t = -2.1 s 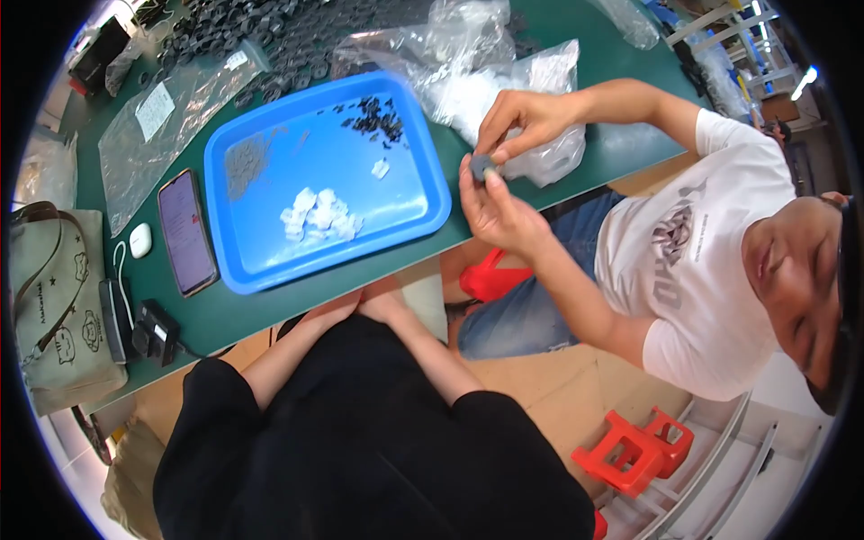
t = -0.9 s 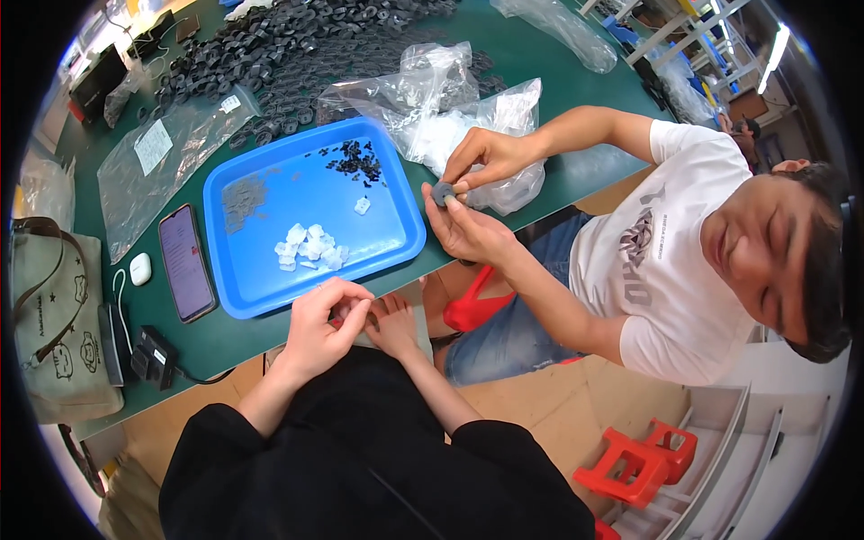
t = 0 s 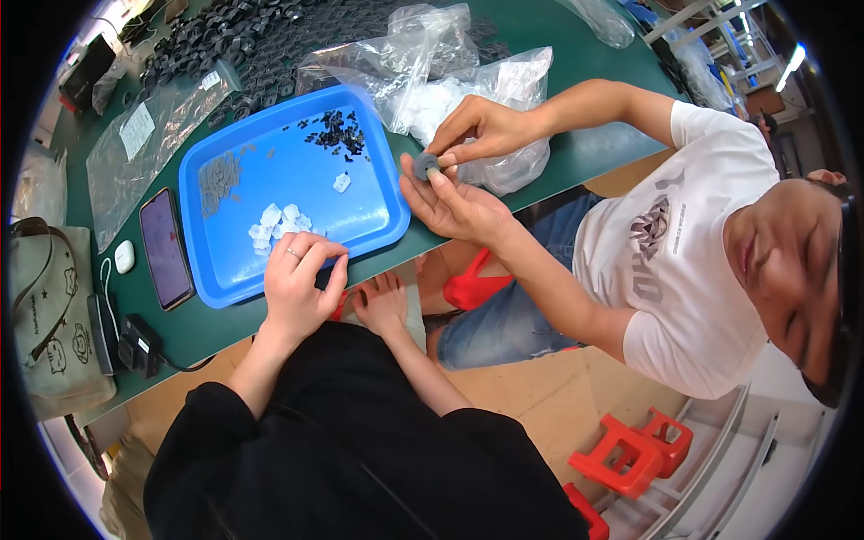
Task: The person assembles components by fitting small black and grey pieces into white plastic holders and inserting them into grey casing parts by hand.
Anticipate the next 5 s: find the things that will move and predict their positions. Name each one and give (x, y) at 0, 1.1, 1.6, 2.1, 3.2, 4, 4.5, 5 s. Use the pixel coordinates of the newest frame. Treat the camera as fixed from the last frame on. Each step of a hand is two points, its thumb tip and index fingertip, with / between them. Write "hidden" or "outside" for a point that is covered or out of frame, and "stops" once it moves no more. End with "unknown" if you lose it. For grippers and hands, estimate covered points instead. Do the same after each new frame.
left hand: (339, 258)/(340, 255) (341, 260)/(339, 255) (345, 260)/(342, 253) (345, 260)/(343, 253) (346, 262)/(344, 255) (349, 264)/(347, 258) (350, 261)/(345, 246) (370, 202)/(366, 187)

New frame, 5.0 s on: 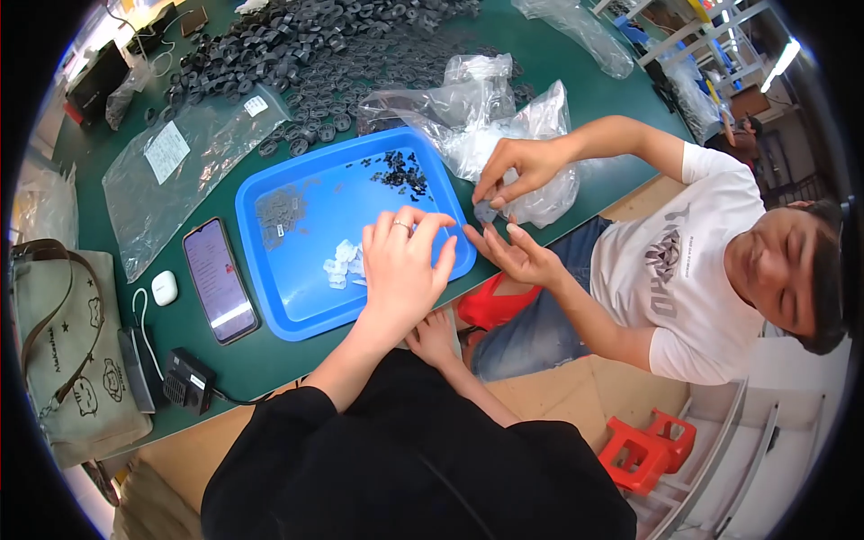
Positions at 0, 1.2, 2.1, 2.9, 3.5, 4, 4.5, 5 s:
grey oval casing: (486, 212) (372, 224) (393, 217) (381, 226) (292, 301) (291, 290) (280, 297) (280, 297)
left hand: (448, 242)/(447, 229) (378, 242)/(361, 216) (329, 268)/(317, 240) (373, 275)/(355, 239) (267, 285)/(260, 264) (262, 222)/(261, 209) (313, 144)/(305, 131) (264, 125)/(268, 106)
right hand: (408, 329)/(409, 316) (405, 349)/(400, 344) (392, 221)/(393, 224) (382, 234)/(385, 214) (293, 308)/(293, 291) (305, 296)/(295, 277) (333, 268)/(319, 255) (454, 162)/(450, 154)

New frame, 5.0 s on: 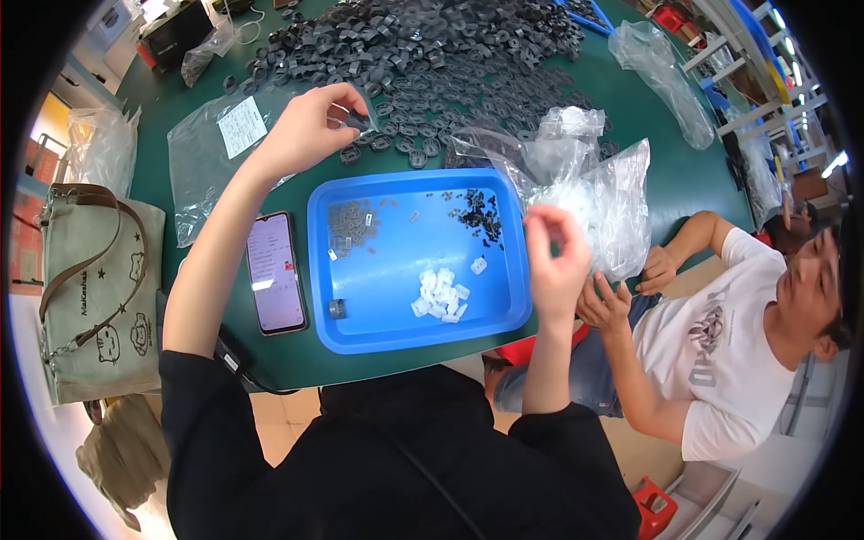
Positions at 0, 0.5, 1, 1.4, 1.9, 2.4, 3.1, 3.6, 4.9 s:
grey oval casing: (356, 121) (390, 119) (390, 114) (400, 120) (391, 128) (378, 192) (420, 278) (421, 276) hidden
small black piece: hidden hidden hidden hidden hidden hidden (448, 281) (434, 273) (495, 305)
left hand: (349, 133)/(356, 114) (379, 128)/(387, 106) (385, 126)/(388, 106) (398, 129)/(393, 115) (392, 141)/(395, 120) (388, 210)/(382, 174) (426, 299)/(408, 266) (424, 298)/(406, 266) (457, 278)/(461, 253)
right hand: (533, 221)/(531, 212) (577, 184)/(576, 168) (549, 187)/(551, 174) (488, 225)/(490, 218) (446, 150)/(436, 139) (420, 150)/(424, 135) (459, 284)/(473, 275) (437, 282)/(448, 271) (499, 306)/(507, 299)

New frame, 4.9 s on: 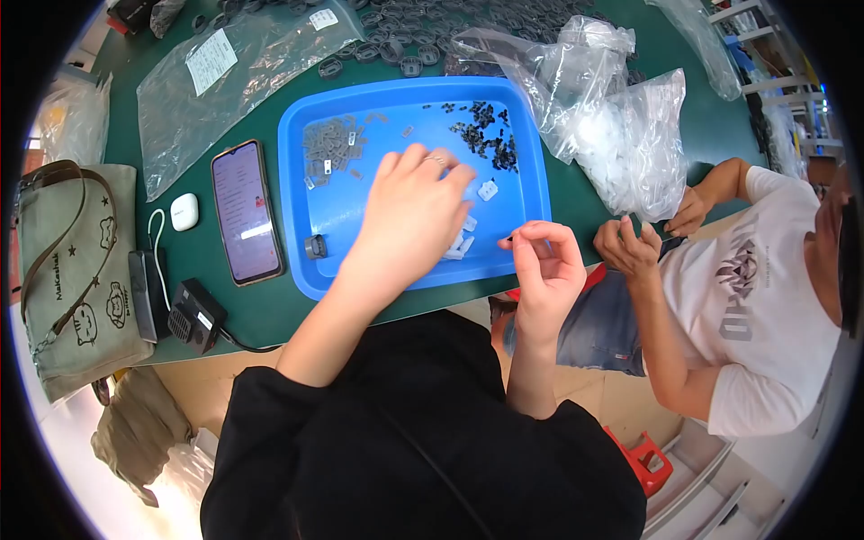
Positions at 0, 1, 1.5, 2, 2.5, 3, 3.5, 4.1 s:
small black piece: (510, 239) (484, 216) (501, 226) (497, 239) (534, 249) (537, 251) (532, 236) (527, 222)
white plastic holder: hidden (458, 211) (472, 222) (477, 231) (477, 238) (483, 232) (490, 216) (505, 207)
left hand: (463, 205)/(468, 175) (446, 216)/(455, 186) (448, 224)/(466, 193) (453, 247)/(464, 213) (448, 251)/(459, 220) (460, 247)/(471, 214) (473, 228)/(480, 202) (489, 215)/(497, 191)
right hand: (515, 240)/(524, 232) (495, 221)/(518, 204) (509, 236)/(535, 219) (504, 251)/(542, 234) (526, 254)/(568, 236) (530, 253)/(555, 231) (525, 238)/(540, 216) (534, 230)/(554, 199)

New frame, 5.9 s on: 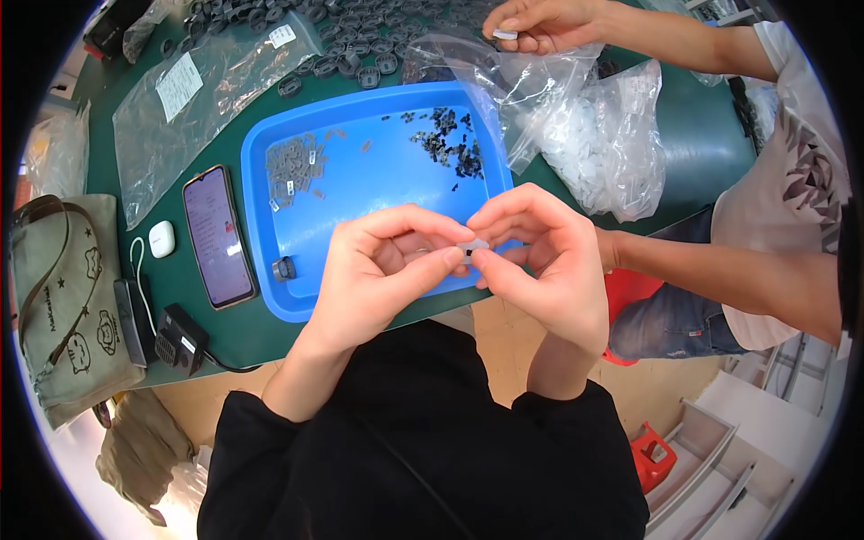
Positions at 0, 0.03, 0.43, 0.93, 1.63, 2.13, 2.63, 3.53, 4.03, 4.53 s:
small black piece: (468, 252) (468, 251) hidden hidden (451, 244) (446, 237) (441, 230) (425, 230) (356, 204) (342, 214)
white plastic holder: (473, 248) (472, 247) (473, 251) (457, 239) (451, 240) (442, 233) (441, 227) (425, 226) (354, 201) (341, 211)
left hand: (451, 260)/(465, 235) (451, 260)/(465, 234) (452, 253)/(460, 238) (443, 244)/(444, 229) (439, 243)/(436, 224) (440, 242)/(431, 228) (427, 229)/(430, 215) (419, 235)/(414, 224) (346, 207)/(345, 200) (333, 216)/(340, 196)
right hand: (477, 257)/(477, 218) (476, 257)/(475, 218) (472, 256)/(469, 225) (459, 246)/(460, 213) (468, 252)/(459, 225) (448, 244)/(454, 226) (453, 229)/(474, 218) (433, 236)/(439, 236) (386, 142)/(376, 128) (388, 146)/(372, 134)

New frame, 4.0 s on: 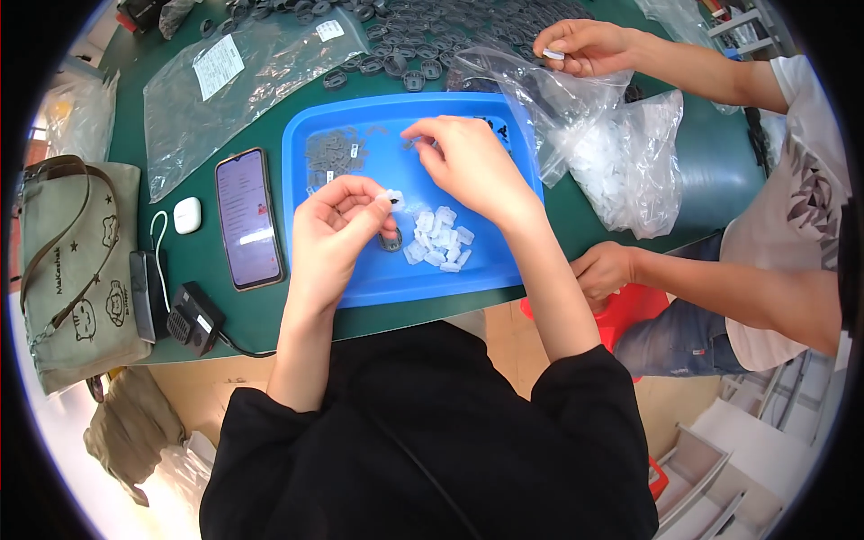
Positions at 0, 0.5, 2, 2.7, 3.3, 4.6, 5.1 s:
small black piece: (394, 201) (381, 210) (440, 226) (445, 236) (451, 243) (455, 247) hidden
white plastic holder: (393, 198) (380, 207) (438, 224) (446, 233) (449, 239) (456, 244) (455, 235)
small grey metal plate: (408, 144) (402, 146) (465, 228) (463, 237) (457, 250) (459, 249) (460, 235)
left hand: (385, 203)/(383, 197) (373, 211)/(380, 193) (420, 235)/(425, 207) (429, 248)/(435, 218) (431, 255)/(435, 225) (437, 262)/(440, 232) (443, 243)/(444, 220)
right hand: (423, 146)/(414, 133) (422, 150)/(408, 138) (477, 242)/(479, 219) (470, 249)/(474, 225) (470, 256)/(473, 243) (473, 253)/(479, 253) (472, 239)/(476, 242)

